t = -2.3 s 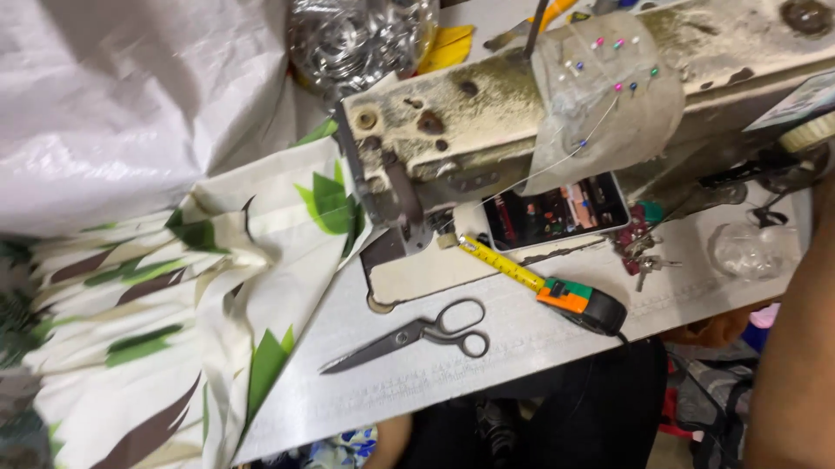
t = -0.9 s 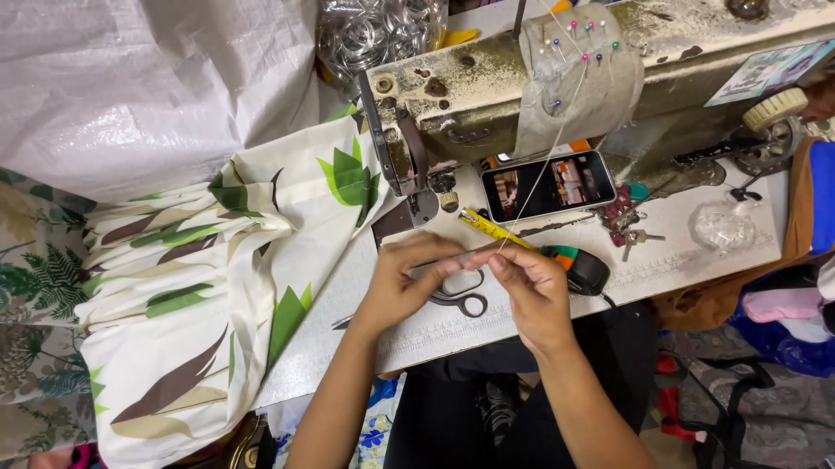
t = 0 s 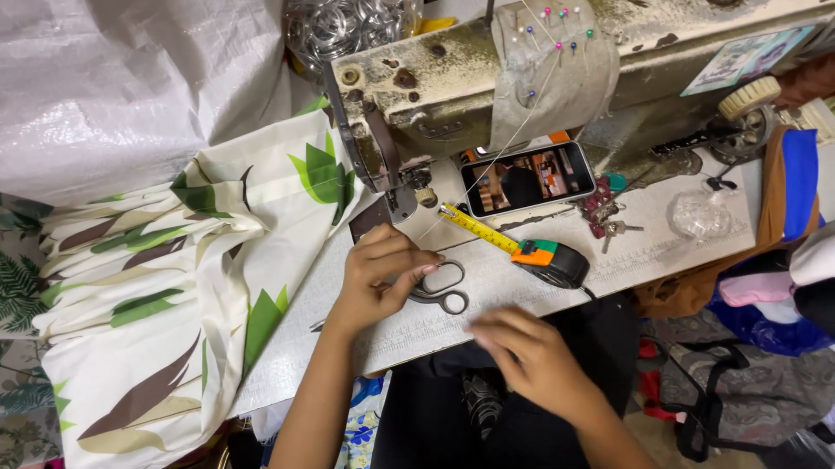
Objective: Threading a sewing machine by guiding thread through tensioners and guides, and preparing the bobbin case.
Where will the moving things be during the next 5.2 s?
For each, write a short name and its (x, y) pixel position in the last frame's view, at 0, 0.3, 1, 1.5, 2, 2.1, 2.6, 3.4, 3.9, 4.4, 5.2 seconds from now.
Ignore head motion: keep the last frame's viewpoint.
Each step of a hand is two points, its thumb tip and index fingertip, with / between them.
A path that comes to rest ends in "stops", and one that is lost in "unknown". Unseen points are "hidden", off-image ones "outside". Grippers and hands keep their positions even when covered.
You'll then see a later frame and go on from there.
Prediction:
dark metal scissors: (415, 294) (408, 292) (486, 370) (472, 351) (497, 298) (495, 280) (479, 267) stops
white sewing thread: (470, 190) (466, 171) (455, 184) (455, 196) (454, 189) (455, 191) (492, 182) (525, 171) (491, 135) (481, 120) (469, 128)
left hand: (425, 265)/(439, 264) (419, 246)/(426, 245) (423, 250)/(428, 247) (432, 269)/(430, 273) (427, 261)/(424, 267) (426, 259)/(426, 264) (435, 275)/(437, 270) (456, 249)/(453, 237) (467, 174)/(461, 149) (472, 177)/(449, 139) (465, 170)/(469, 150)
right hand: (483, 346)/(462, 331) (459, 316)/(428, 295) (520, 455)/(472, 388) (493, 424)/(469, 384) (482, 357)/(508, 312) (474, 335)/(508, 320) (458, 284)/(457, 259) (486, 238)/(480, 236) (518, 112)/(517, 118) (538, 93)/(500, 101) (497, 103)/(476, 110)

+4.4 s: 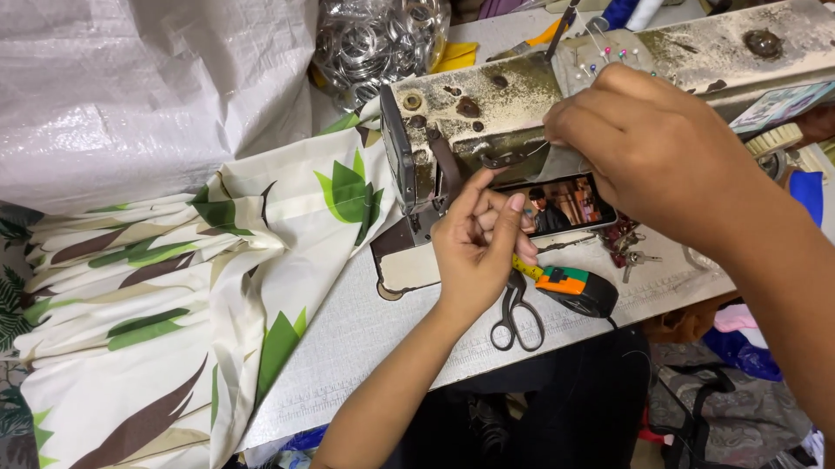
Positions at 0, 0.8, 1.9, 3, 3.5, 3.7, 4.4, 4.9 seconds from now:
white sewing thread: (535, 151) (523, 158) (523, 171) (514, 168) (513, 171) (521, 173) (521, 158) (521, 168)
left hand: (520, 206)/(499, 167) (519, 200)/(520, 180) (489, 210)/(487, 199) (500, 198)/(494, 186) (503, 196)/(496, 179) (508, 203)/(493, 178) (523, 188)/(496, 173) (510, 191)/(507, 189)
right hand: (596, 128)/(560, 134) (552, 135)/(533, 141) (539, 185)/(547, 187) (528, 148)/(526, 132) (516, 178)/(551, 167) (504, 184)/(522, 172) (541, 111)/(565, 147) (543, 145)/(566, 142)

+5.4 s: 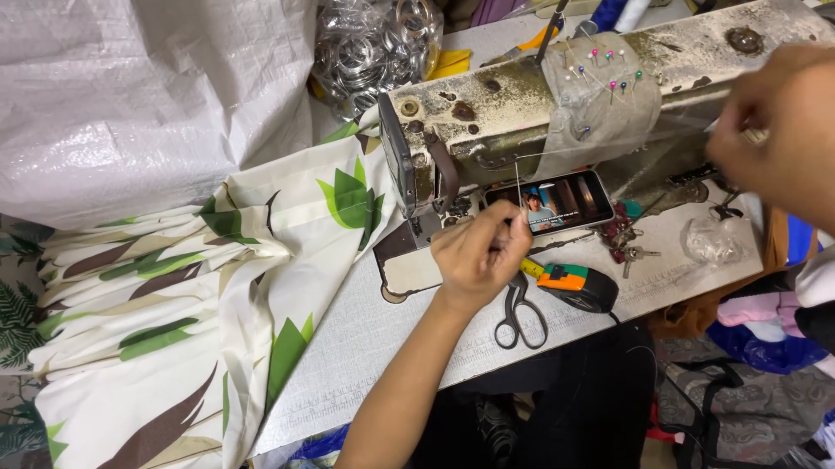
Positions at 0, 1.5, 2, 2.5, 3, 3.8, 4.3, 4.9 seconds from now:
white sewing thread: (518, 177) (521, 170) (506, 182) (492, 170) (484, 164) (505, 191) (502, 185) (479, 203)
left hand: (521, 215)/(520, 216) (615, 312)/(579, 340) (507, 247)/(500, 241) (484, 190)/(468, 188) (488, 165)/(470, 169) (507, 317)/(521, 334) (482, 256)/(479, 259) (466, 220)/(479, 216)
right hand: (723, 121)/(743, 144) (632, 13)/(599, 33) (515, 259)/(497, 237) (507, 149)/(504, 160) (500, 151)/(494, 157) (532, 242)/(507, 244) (524, 227)/(506, 228) (490, 197)/(503, 208)

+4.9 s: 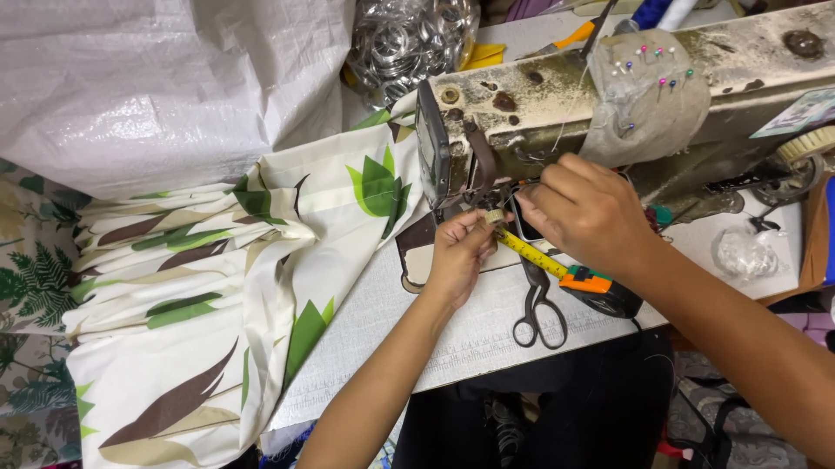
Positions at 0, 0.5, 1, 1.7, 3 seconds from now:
white sewing thread: (511, 198) (497, 194) (501, 197) (524, 168) (502, 246)
left hand: (496, 215)/(509, 211) (491, 210)/(494, 213) (486, 217)/(489, 214) (513, 171)/(518, 164) (501, 319)/(493, 325)
right hand: (524, 193)/(537, 204) (513, 191)/(524, 201) (509, 193)/(515, 207) (506, 218)/(502, 209) (497, 311)/(501, 302)

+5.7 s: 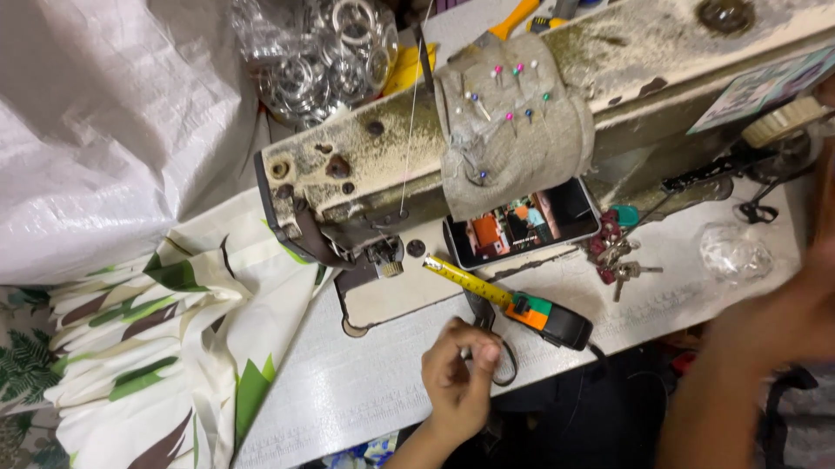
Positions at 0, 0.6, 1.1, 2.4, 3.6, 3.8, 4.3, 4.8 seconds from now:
white sewing thread: (407, 176) (450, 400) (377, 352) (405, 165) (412, 151) (298, 285) (305, 311) (400, 183)
left hand: (493, 347)/(494, 350) (439, 413)/(447, 410) (343, 376)/(352, 374) (323, 262)/(321, 272) (314, 265)/(320, 272) (269, 292)/(277, 298) (246, 411)/(250, 418) outside/(373, 468)

